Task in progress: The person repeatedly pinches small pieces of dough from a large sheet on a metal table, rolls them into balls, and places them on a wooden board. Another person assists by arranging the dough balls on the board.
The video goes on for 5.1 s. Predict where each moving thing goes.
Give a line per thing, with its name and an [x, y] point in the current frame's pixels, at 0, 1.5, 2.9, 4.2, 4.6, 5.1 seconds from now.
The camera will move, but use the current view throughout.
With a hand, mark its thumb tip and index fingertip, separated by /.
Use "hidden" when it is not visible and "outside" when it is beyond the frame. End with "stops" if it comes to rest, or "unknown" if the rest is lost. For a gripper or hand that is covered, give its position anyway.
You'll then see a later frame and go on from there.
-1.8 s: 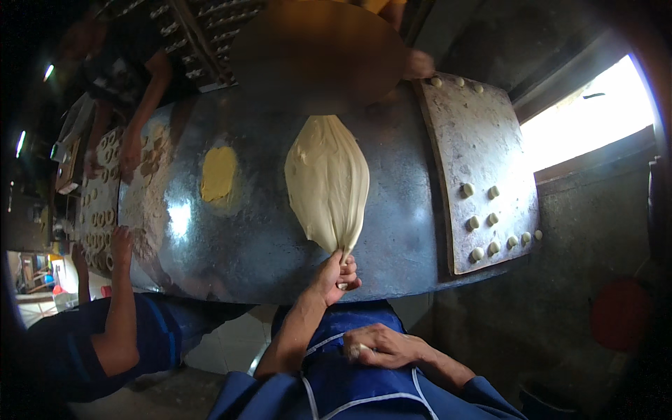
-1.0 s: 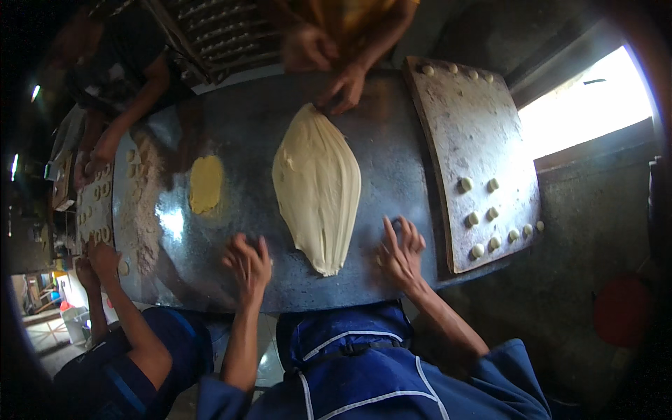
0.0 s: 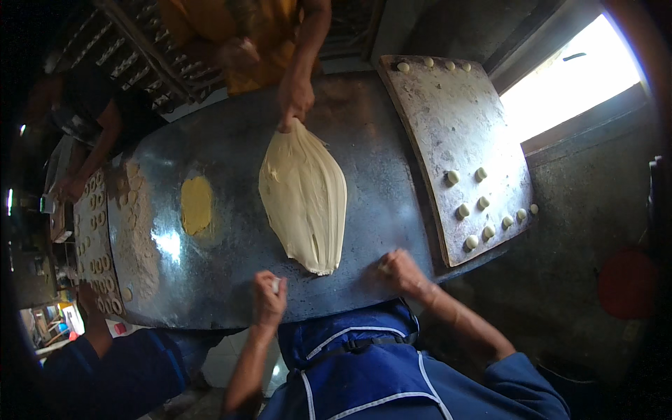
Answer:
small dough ball: [384, 269] [441, 246] [502, 198] stops
small dough ball: [275, 286] [443, 199] [497, 172] stops
left hand: [284, 273]/[271, 270] [427, 214]/[449, 202] [307, 292]/[301, 285] [276, 265]/[267, 262] [265, 267]/[257, 267] [254, 254]/[248, 257]
right hand: [372, 266]/[379, 257] [443, 248]/[447, 233] [304, 255]/[298, 269] [349, 254]/[363, 243] [361, 270]/[366, 266] [359, 243]/[369, 235]

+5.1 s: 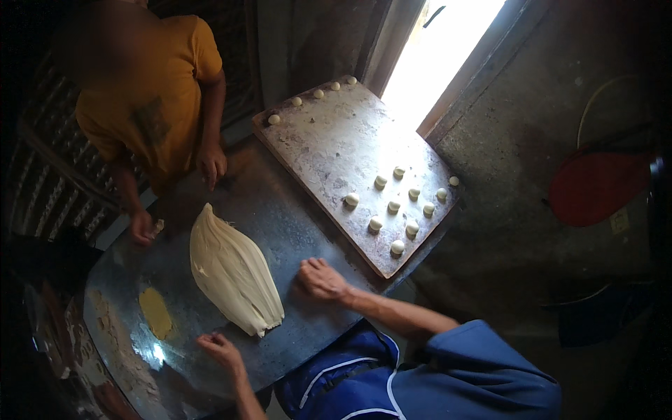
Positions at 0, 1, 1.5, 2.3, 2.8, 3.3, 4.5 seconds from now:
small dough ball: [399, 171] [399, 171] [378, 211] [329, 297] [334, 305] hidden [341, 301]
small dough ball: hidden hidden [447, 166] [429, 181] stops
left hand: [222, 338]/[219, 341] [245, 346]/[247, 335] [413, 170]/[420, 145] [331, 307]/[319, 293] [272, 330]/[269, 323] [247, 310]/[234, 306] [223, 312]/[216, 310]
right hand: [302, 294]/[308, 284] [325, 304]/[324, 297] [436, 179]/[459, 159] [328, 296]/[320, 272] [327, 304]/[326, 297] [309, 284]/[316, 274] [350, 308]/[338, 295]

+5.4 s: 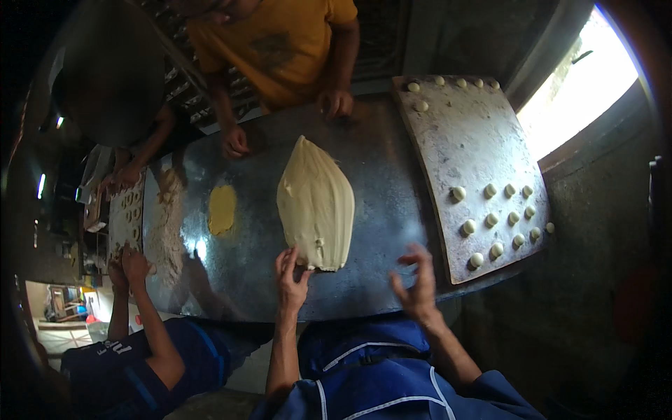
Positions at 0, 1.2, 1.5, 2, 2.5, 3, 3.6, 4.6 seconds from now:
small dough ball: hidden hidden [275, 305] [285, 294] [296, 284] [349, 255] [442, 199] [538, 187]
small dough ball: hidden [289, 306] [385, 298] hidden hidden hidden [418, 258] [543, 207]
left hand: [308, 271]/[296, 251] [343, 331]/[339, 327] [279, 301]/[275, 295] [286, 257]/[276, 255] [301, 277]/[291, 276] [279, 269]/[272, 265] [423, 211]/[445, 194] [323, 298]/[324, 297]
right hand: [395, 275]/[414, 247] [285, 308]/[281, 307] [383, 293]/[384, 268] [370, 258]/[381, 252] [365, 279]/[372, 271] [375, 259]/[380, 255] [427, 260]/[431, 246] [343, 264]/[337, 247]

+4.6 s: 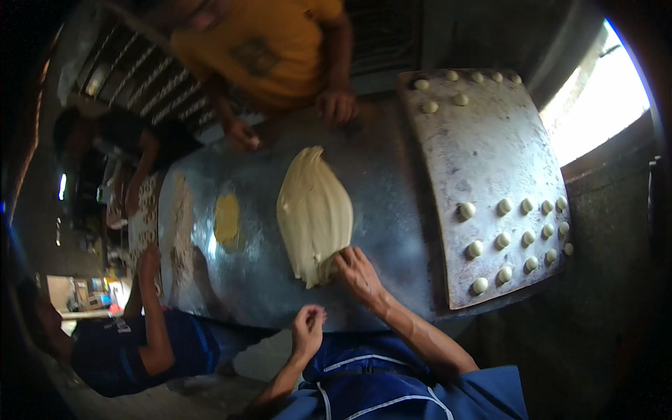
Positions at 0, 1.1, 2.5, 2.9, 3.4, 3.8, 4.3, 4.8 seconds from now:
large dough sheet: [314, 215] [309, 222] [313, 221] [313, 221] [313, 221] [313, 221] [299, 226] [309, 216]
small dough ball: hidden hidden [293, 297] [277, 295] [279, 293] [341, 327] [308, 318] hidden
small dough ball: hidden [307, 292] hidden hidden hidden [368, 320] [370, 313] [355, 269]
left hand: [321, 309]/[323, 308] [343, 307]/[343, 301] [295, 284]/[289, 282] [289, 284]/[282, 282] [288, 302]/[280, 287] [348, 328]/[349, 309] [317, 321]/[312, 315] [294, 269]/[280, 269]
right hand: [342, 277]/[336, 260] [299, 298]/[298, 298] [368, 293]/[375, 286] [395, 287]/[399, 282] [392, 289]/[396, 283] [364, 320]/[373, 297] [365, 313]/[372, 304] [359, 276]/[369, 269]

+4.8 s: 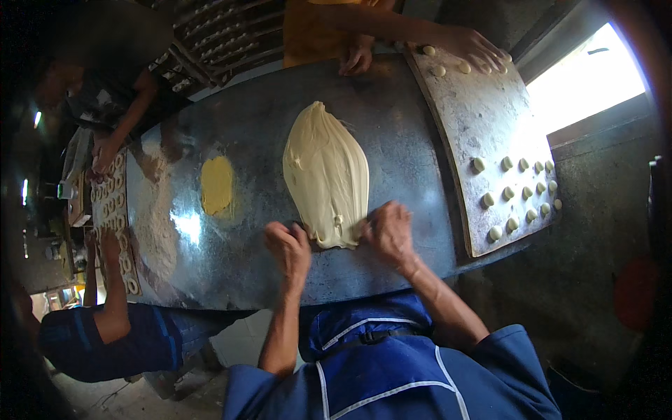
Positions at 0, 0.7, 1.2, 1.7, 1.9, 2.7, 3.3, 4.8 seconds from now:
small dough ball: hidden hidden [281, 266] [449, 92] [452, 98] stops
small dough ball: [366, 228] hidden hidden [493, 116] [465, 123] stops
left hand: [299, 234]/[285, 235] [293, 240]/[285, 239] [283, 271]/[287, 259] [442, 101]/[450, 67] [422, 135]/[416, 97] [325, 267]/[326, 267] [342, 272]/[338, 265] [302, 256]/[295, 257]
right hand: [373, 234]/[384, 226] [380, 242]/[388, 238] [403, 254]/[408, 249] [473, 128]/[519, 110] [459, 156]/[500, 130] [334, 253]/[337, 259] [306, 281]/[292, 274] [386, 253]/[393, 245]

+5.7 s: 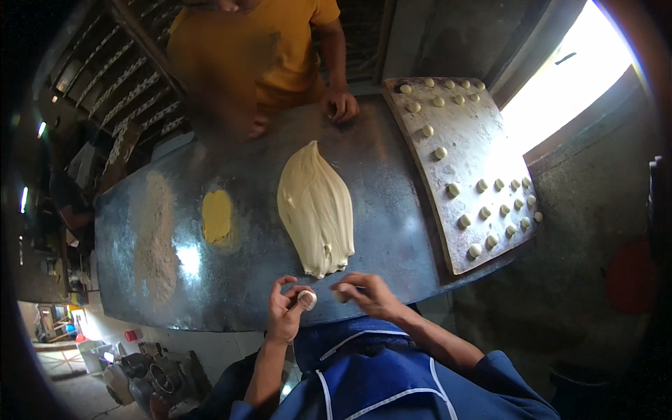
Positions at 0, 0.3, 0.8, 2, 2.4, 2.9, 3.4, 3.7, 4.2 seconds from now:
small dough ball: [307, 299] [320, 305] hidden [276, 288] [458, 135] [449, 123] stops
small dough ball: [341, 294] [355, 336] hidden hidden [448, 224] [463, 148] stops
left hand: [307, 292]/[294, 278] [322, 297]/[319, 294] [297, 273]/[289, 278] [279, 290]/[283, 281] [451, 148]/[468, 125] [428, 178]/[429, 159] [334, 277]/[342, 277] [346, 280]/[361, 290] [346, 259]/[354, 264]
right hand: [347, 288]/[344, 284] [350, 331]/[346, 330] [363, 278]/[372, 271] [389, 272]/[392, 264] [448, 222]/[452, 201] [462, 186]/[478, 157] [344, 275]/[344, 259] [350, 273]/[350, 287] [355, 336]/[351, 333]

